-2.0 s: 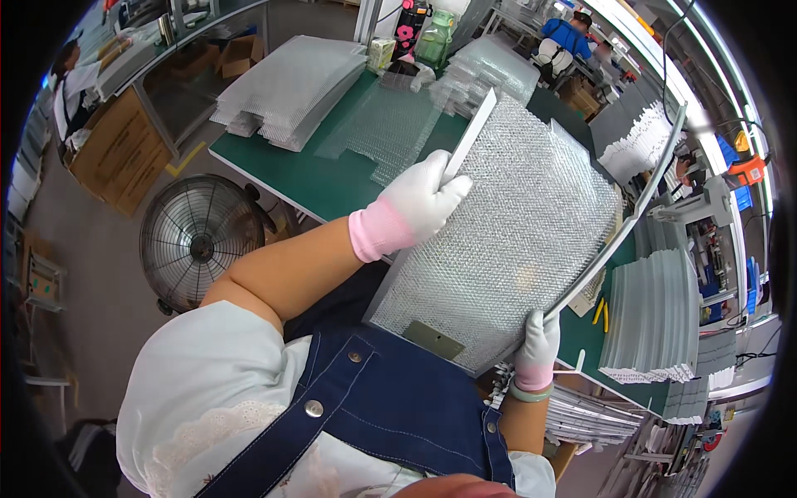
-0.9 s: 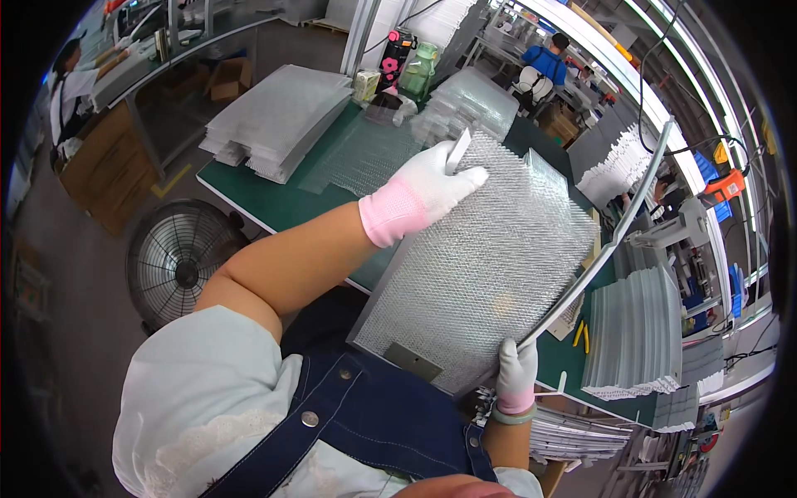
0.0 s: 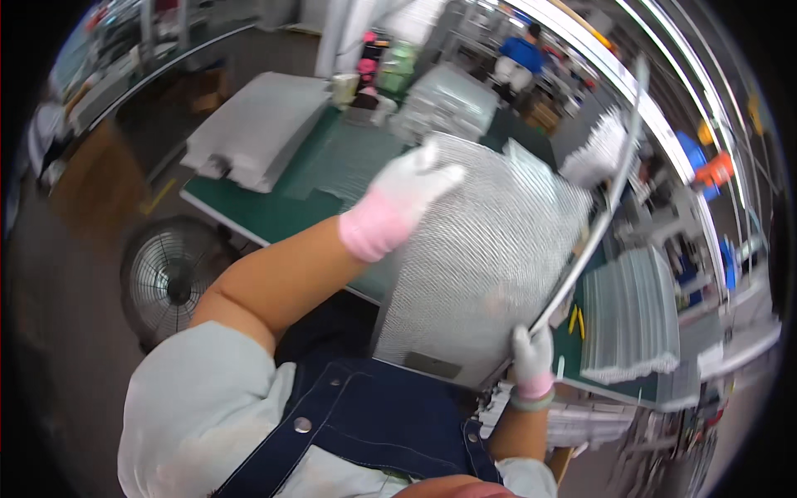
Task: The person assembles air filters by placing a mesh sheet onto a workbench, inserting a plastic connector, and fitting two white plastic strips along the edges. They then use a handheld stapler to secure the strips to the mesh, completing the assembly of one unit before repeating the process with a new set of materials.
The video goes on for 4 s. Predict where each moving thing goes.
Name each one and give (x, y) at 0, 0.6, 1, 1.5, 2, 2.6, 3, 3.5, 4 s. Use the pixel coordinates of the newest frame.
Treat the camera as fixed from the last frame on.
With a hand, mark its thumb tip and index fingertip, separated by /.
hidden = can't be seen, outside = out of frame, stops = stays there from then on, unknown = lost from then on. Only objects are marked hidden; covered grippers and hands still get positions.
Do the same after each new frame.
framed metal mesh filter: (483, 261) (432, 340) (413, 332) (412, 328) (409, 331) (418, 328) (400, 329) (392, 319) (387, 329)
left hand: (462, 168)/(473, 156) (486, 299)/(512, 270) (470, 296)/(457, 281) (481, 301)/(468, 286) (458, 292)/(446, 282) (428, 267)/(417, 255) (430, 270)/(417, 257) (399, 252)/(389, 246) (395, 264)/(379, 251)
right hand: (516, 325)/(520, 304) (479, 310)/(478, 301) (496, 308)/(508, 313) (491, 303)/(504, 307) (470, 289)/(471, 290) (457, 281)/(469, 288) (440, 275)/(448, 276) (431, 265)/(430, 267) (418, 271)/(435, 279)

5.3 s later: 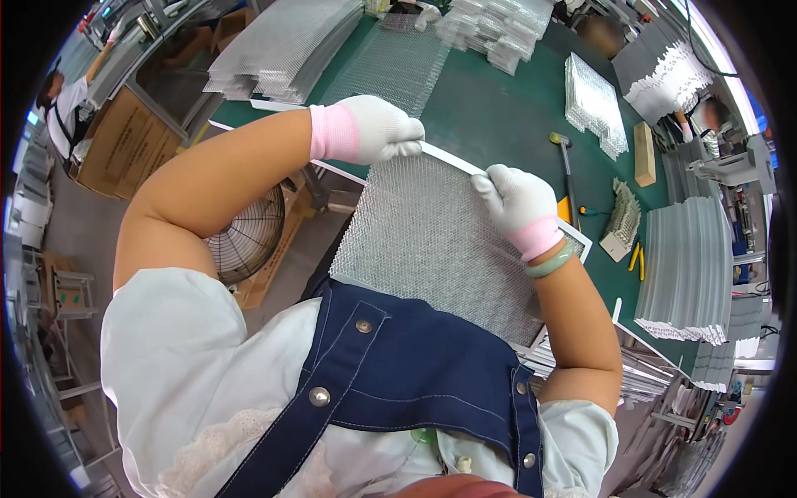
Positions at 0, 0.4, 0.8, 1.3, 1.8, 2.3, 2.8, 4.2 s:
framed metal mesh filter: (438, 239) (441, 235) (439, 242) (436, 253) (493, 222) (595, 197) (470, 282) (564, 113)
left hand: (410, 149)/(403, 146) (409, 143)/(400, 141) (432, 158)/(419, 156) (440, 172)/(420, 160) (372, 239)/(345, 237) (491, 177)/(493, 166) (450, 186)/(459, 175) (560, 68)/(551, 71)
right hand: (478, 178)/(494, 187) (489, 180)/(503, 188) (488, 188)/(487, 185) (488, 191)/(496, 194) (559, 202)/(558, 207) (541, 229)/(547, 204) (521, 218)/(518, 211) (653, 138)/(660, 130)

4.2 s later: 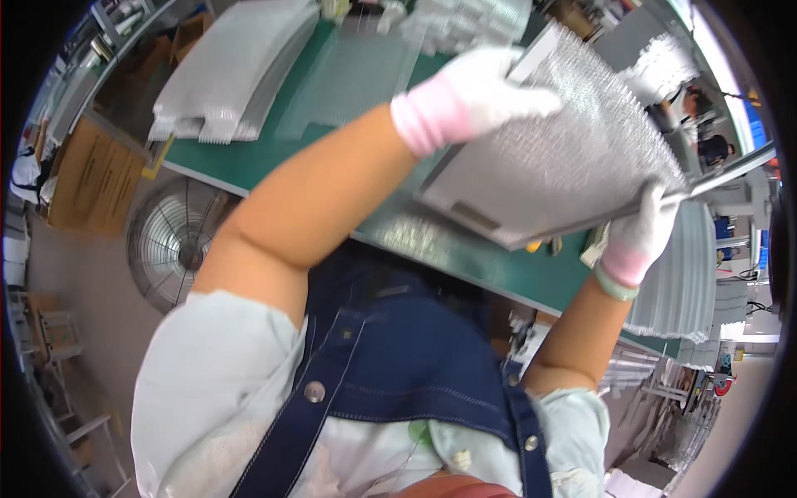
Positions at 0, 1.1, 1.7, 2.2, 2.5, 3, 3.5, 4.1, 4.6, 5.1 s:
framed metal mesh filter: (554, 149) (570, 152) (572, 149) (565, 230) (508, 235) (508, 228) (512, 232) stops
left hand: (557, 105)/(544, 101) (547, 102)/(554, 79) (553, 110)/(564, 89) (560, 206)/(567, 162) (515, 171)/(511, 144) (524, 147)/(519, 107) (530, 167)/(548, 128) (531, 169)/(549, 130) (534, 172)/(549, 135) (531, 177)/(553, 150)
right hand: (651, 176)/(658, 163) (660, 163)/(683, 124) (643, 183)/(659, 140) (660, 250)/(677, 212) (591, 216)/(595, 193) (587, 215)/(592, 194) (594, 229)/(602, 209) (578, 197)/(588, 176) (580, 201)/(592, 183) (583, 213)/(594, 196)

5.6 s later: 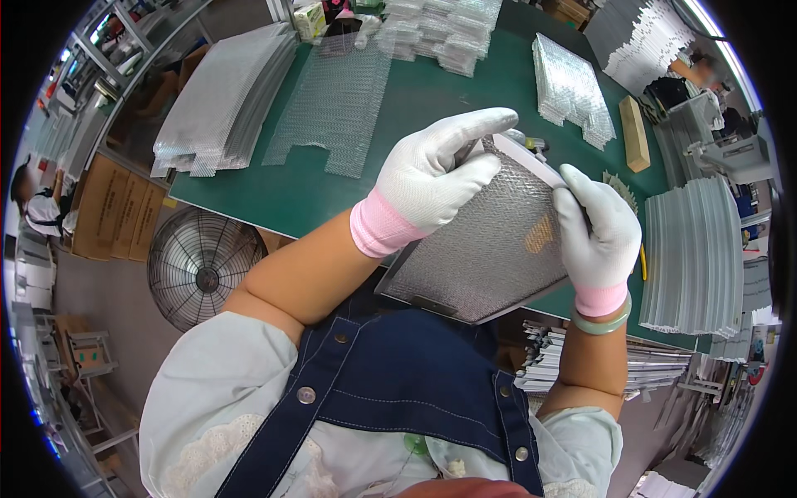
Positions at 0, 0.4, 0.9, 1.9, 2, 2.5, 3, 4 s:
framed metal mesh filter: (483, 239) (476, 245) (664, 242) (504, 126) (505, 127) (499, 125) (511, 123) (519, 139)
small mallet with yellow tip: (538, 149) (538, 149) (571, 165) (611, 188) (625, 218) (596, 257) (582, 291) (582, 291)
gray power fastening gun: (741, 157) (741, 157) (741, 157) (741, 157) (741, 157) (741, 157) (741, 157) (708, 171)
left hand: (490, 168)/(504, 122) (479, 184)/(484, 141) (666, 205)/(687, 145) (543, 246)/(543, 207) (549, 247)/(546, 207) (545, 249)/(534, 214) (562, 254)/(549, 221) (585, 256)/(596, 224)
right hand: (557, 193)/(567, 171) (531, 194)/(544, 173) (706, 241)/(719, 214) (602, 224)/(607, 208) (628, 257)/(640, 226) (634, 288)/(628, 255) (749, 189)/(747, 170) unknown

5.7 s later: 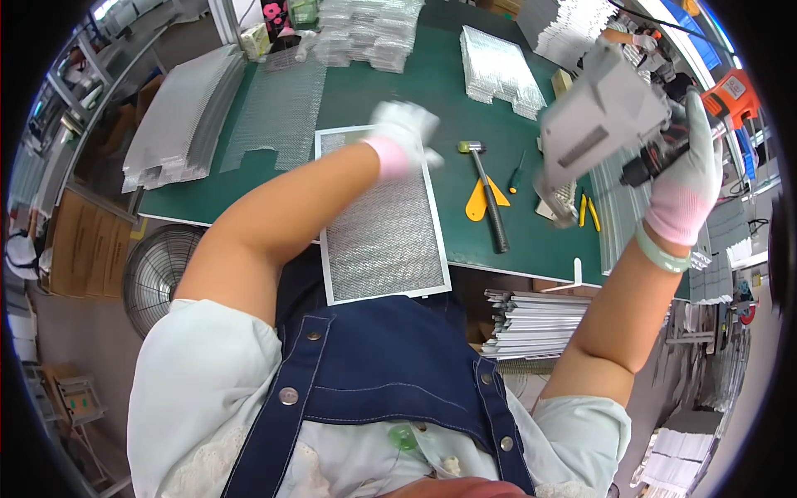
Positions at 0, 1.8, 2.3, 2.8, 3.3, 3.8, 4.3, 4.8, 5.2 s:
framed metal mesh filter: (381, 218) (483, 257) (482, 264) (478, 269) (486, 238) (604, 157) (683, 204) hidden hidden
gray power fastening gun: (604, 118) (576, 129) (542, 133) (546, 142) (577, 93) (625, 88) (656, 86) stops
dense notched silver mesh sheet: hidden hidden hidden hidden hidden hidden (196, 91) (164, 118) (165, 117)
left hand: (434, 157)/(423, 130) (455, 229)/(461, 212) (462, 236)/(460, 223) (463, 244)/(465, 231) (437, 197)/(456, 180) (518, 286)/(564, 217) (318, 186)/(315, 143) (138, 141)/(122, 137) (129, 167)/(112, 152)
right hand: (690, 108)/(681, 93) (731, 110)/(712, 68) (656, 101)/(636, 55) (635, 124)/(628, 82) (700, 62)/(686, 43) (635, 242)/(637, 230) (703, 226)/(706, 218) (673, 191)/(696, 188) (424, 209)/(427, 188)

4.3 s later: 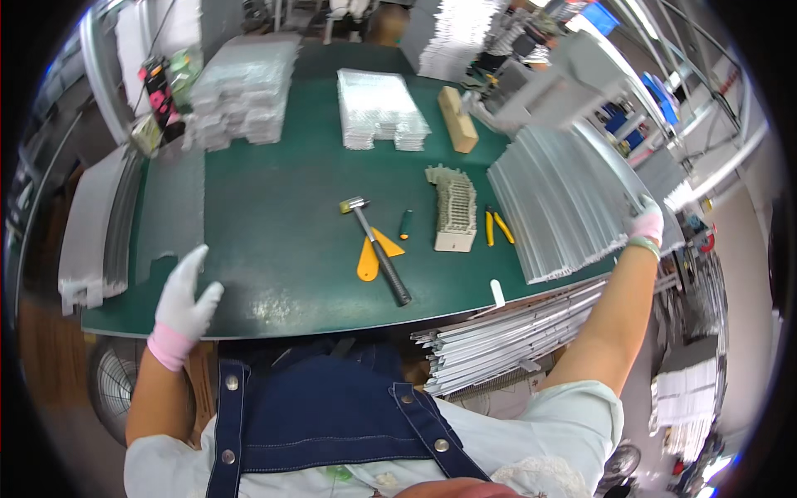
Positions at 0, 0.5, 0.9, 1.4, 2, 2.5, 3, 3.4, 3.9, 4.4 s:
dense notched silver mesh sheet: (90, 224) (81, 232) (82, 230) (277, 236) (273, 255) (255, 266) stops
see-through notched mesh sheet: (172, 209) (172, 209) (172, 209) (172, 209) (161, 199) (263, 254) (283, 254) (282, 254) (284, 256) (283, 247)
left hand: (211, 290)/(199, 250) (66, 257)/(52, 252) (63, 285)/(47, 267) (219, 287)/(207, 275) (132, 189)/(133, 182) (211, 267)/(196, 255) (244, 273)/(227, 265) (244, 271)/(223, 266) (247, 268)/(227, 271) (243, 268)/(220, 262)
right hand: (631, 201)/(633, 191) (579, 192)/(607, 180) (318, 284)/(315, 263) (321, 256)/(329, 225) (319, 278)/(342, 237) (306, 276)/(333, 245) (315, 283)/(340, 255) (316, 277)/(340, 247) stops

